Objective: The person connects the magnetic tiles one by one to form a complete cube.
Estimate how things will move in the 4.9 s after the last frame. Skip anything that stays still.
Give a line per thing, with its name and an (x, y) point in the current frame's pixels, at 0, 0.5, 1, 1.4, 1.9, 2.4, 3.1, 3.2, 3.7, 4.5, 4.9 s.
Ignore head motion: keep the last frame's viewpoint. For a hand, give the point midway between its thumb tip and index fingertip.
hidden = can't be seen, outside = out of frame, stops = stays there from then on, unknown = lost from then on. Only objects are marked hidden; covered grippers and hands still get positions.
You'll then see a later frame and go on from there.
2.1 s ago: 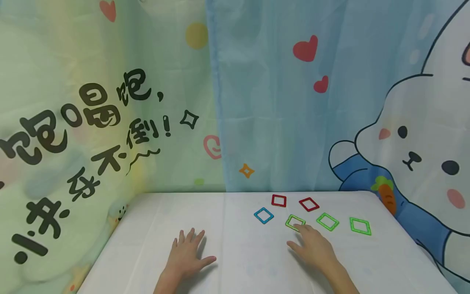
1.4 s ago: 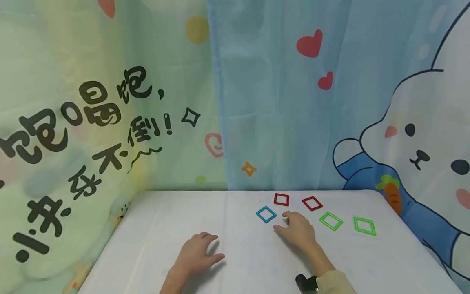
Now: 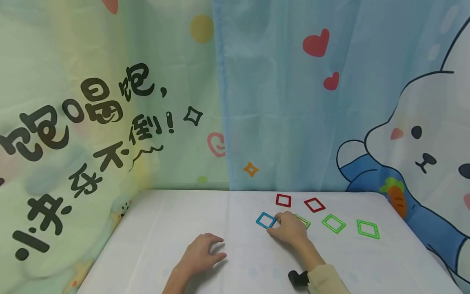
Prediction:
blue square magnetic tile: (266, 220) (263, 232) (260, 246) (258, 256) stops
green square magnetic tile: (301, 222) (301, 222) (301, 222) (301, 222) (301, 222) (301, 222) (299, 223) (299, 223) (299, 223) (292, 223) (278, 228)
left hand: (240, 241) (241, 242) (242, 242) (248, 248) (252, 251) (258, 251) (265, 251) stops
right hand: (286, 219) (282, 229) (279, 242) (278, 250) (279, 252) (292, 237) (313, 216) (315, 217) (318, 220) (310, 215) (297, 220)

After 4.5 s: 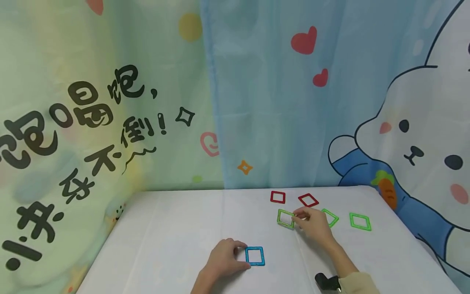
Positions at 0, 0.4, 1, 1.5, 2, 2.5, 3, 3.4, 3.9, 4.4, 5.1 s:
green square magnetic tile: (286, 219) (273, 224) (259, 235) (256, 240) (255, 242) (254, 242) stops
left hand: (263, 248) (263, 249) (264, 248) (263, 248) (263, 248) (263, 248) (263, 247) (263, 247) (263, 247) (262, 245) (259, 238)
right hand: (304, 211) (292, 216) (279, 226) (275, 231) (275, 232) (274, 232) (273, 231) stops

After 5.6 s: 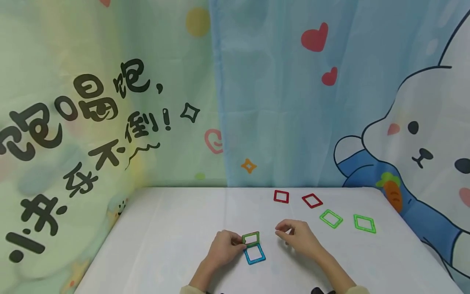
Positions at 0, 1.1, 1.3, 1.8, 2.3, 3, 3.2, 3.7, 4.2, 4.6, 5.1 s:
red square magnetic tile: (281, 197) (282, 197) (282, 197) (282, 195) (279, 197) (268, 207) (265, 213) (261, 224) (260, 231) (256, 232) (256, 233)
right hand: (288, 226) (300, 194) (298, 192) (296, 192) (296, 189) (286, 200) (284, 206) (281, 217) (279, 222) (276, 223) (275, 224)

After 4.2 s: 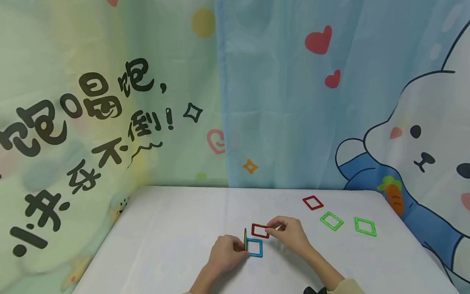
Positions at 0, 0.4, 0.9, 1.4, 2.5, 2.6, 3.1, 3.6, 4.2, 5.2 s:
red square magnetic tile: (261, 231) (257, 232) (256, 234) (256, 234) (256, 235) (256, 235) (254, 235) (252, 236) (249, 239) (248, 258)
left hand: (262, 245) (262, 246) (262, 246) (262, 246) (260, 229) (261, 228) (262, 227) (259, 229) (257, 235) (256, 246)
right hand: (279, 223) (276, 224) (275, 225) (275, 226) (274, 227) (274, 227) (274, 227) (271, 227) (269, 227) (277, 224)

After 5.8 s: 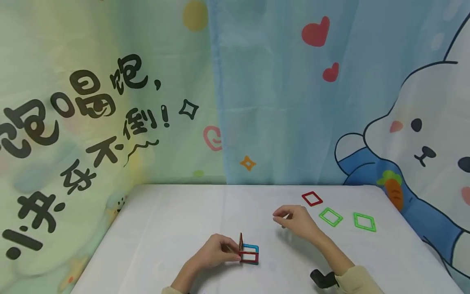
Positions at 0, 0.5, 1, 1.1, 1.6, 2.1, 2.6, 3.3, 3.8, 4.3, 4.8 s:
left hand: (256, 248) (258, 250) (259, 250) (259, 251) (259, 252) (260, 252) (259, 251) (261, 247) (262, 243) (264, 240) (264, 239)
right hand: (286, 213) (272, 239) (273, 245) (273, 247) (279, 236) (307, 207) (323, 197) (328, 198) (327, 199) (326, 198) (322, 192)

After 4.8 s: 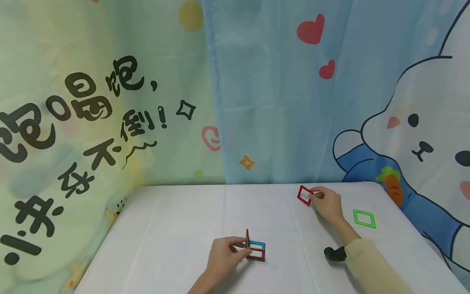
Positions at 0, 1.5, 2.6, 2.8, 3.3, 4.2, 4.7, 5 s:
red square magnetic tile: (305, 195) (270, 230) (261, 236) (259, 237) stops
left hand: (264, 238) (267, 239) (267, 239) (267, 239) (266, 239) (265, 240) (260, 233) (255, 222)
right hand: (321, 189) (289, 221) (281, 228) (280, 228) (279, 228) (277, 227) (275, 227) (279, 228)

